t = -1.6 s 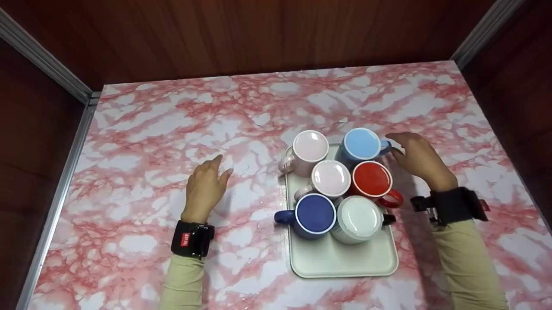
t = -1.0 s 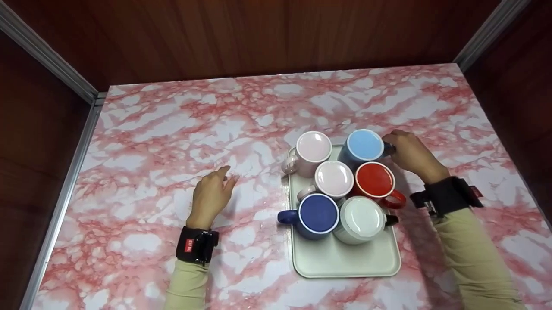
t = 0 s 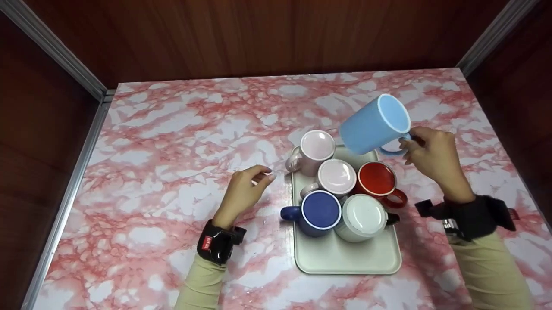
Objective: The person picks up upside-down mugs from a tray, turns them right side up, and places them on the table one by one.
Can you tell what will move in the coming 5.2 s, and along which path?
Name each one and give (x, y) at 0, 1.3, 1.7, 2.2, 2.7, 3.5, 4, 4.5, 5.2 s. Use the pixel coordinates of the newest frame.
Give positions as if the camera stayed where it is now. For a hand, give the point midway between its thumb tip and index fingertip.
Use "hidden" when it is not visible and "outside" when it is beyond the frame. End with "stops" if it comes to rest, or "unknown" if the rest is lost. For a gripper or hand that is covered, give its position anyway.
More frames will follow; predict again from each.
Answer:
light blue mug: (375, 124) (318, 142) (277, 131) (223, 134) (218, 140) stops
left hand: (278, 172) (313, 165) (278, 153) (236, 150) (228, 155) (225, 152) (225, 152) (217, 150) (286, 151)
right hand: (404, 137) (331, 172) (360, 152) (410, 141) (418, 147) (416, 152) (412, 153) (410, 154) (409, 157)

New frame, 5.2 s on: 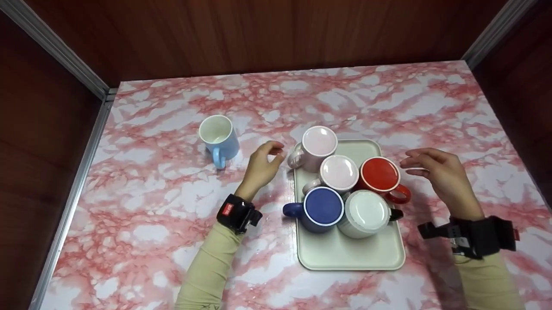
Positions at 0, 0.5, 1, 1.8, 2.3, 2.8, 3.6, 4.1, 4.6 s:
pale pink mug: (318, 147) (318, 147) (319, 147) (320, 146) (309, 139) (315, 133) (332, 137) (335, 135) (324, 133)
left hand: (288, 147) (304, 152) (306, 154) (307, 151) (297, 145) (296, 143) (309, 153) (311, 154) (306, 153)
right hand: (413, 152) (411, 153) (411, 157) (419, 162) (413, 160) (379, 167) (328, 171) (331, 169) (326, 168)

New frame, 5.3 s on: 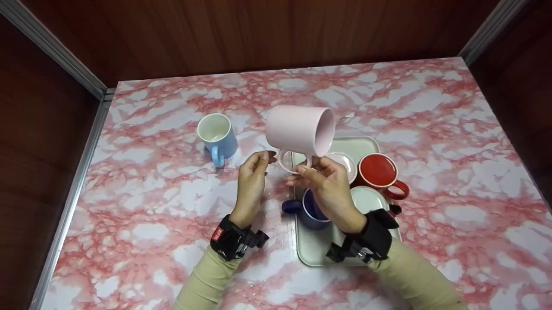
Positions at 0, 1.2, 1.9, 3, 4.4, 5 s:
pale pink mug: (300, 130) (258, 132) (255, 135) (250, 133) stops
left hand: (275, 151) (245, 156) (245, 160) (245, 161) (251, 163) (254, 164)
right hand: (304, 165) (264, 153) (260, 151) (255, 151) (281, 129) (337, 127)

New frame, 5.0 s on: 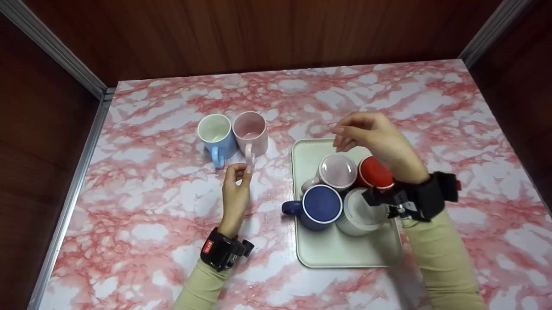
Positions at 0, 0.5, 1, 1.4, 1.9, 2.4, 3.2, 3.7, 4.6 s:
red mug: (375, 173) (375, 173) (375, 173) (375, 173) (375, 173) (376, 174) (382, 167) (399, 153) (349, 156)
left hand: (254, 165) (262, 168) (273, 176) (275, 180) (275, 182) (277, 182) (277, 182) (279, 180) (322, 188)
right hand: (338, 128) (387, 140) (405, 159) (405, 177) (399, 188) (399, 188) (406, 180) (422, 174) (359, 184)

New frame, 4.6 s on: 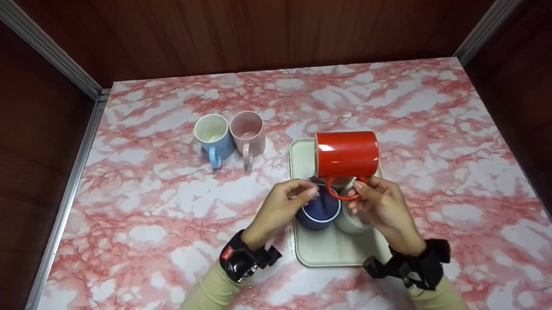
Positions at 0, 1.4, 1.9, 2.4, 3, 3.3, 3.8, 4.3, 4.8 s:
red mug: (347, 154) (322, 158) (298, 145) (282, 140) (282, 130) (283, 129) (282, 124) stops
left hand: (321, 187) (314, 184) (296, 172) (285, 161) (287, 150) (289, 146) (290, 141) stops
right hand: (357, 183) (333, 190) (371, 175) (410, 171) stops

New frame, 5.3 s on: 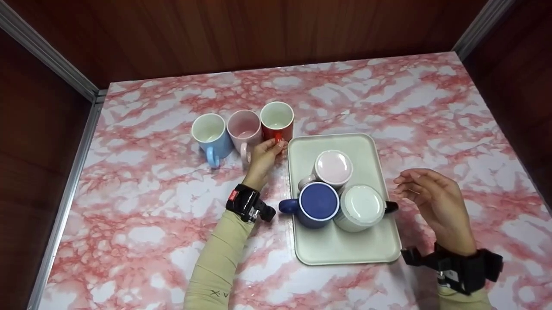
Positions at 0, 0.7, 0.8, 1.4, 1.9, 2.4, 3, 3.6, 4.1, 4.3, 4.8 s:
pale pink mug: (332, 171) (332, 171) (332, 171) (332, 171) (332, 171) (332, 170) (332, 170) (334, 166) (336, 155) (337, 150) (335, 149)
left hand: (288, 139) (283, 152) (284, 155) (307, 172) (315, 179) (313, 179) (313, 177) (315, 170) (317, 159) (316, 154) (312, 159)
right hand: (413, 170) (412, 171) (411, 171) (408, 173) (408, 174) (409, 174) (411, 174) (414, 174) (413, 174) (409, 175) (357, 197)

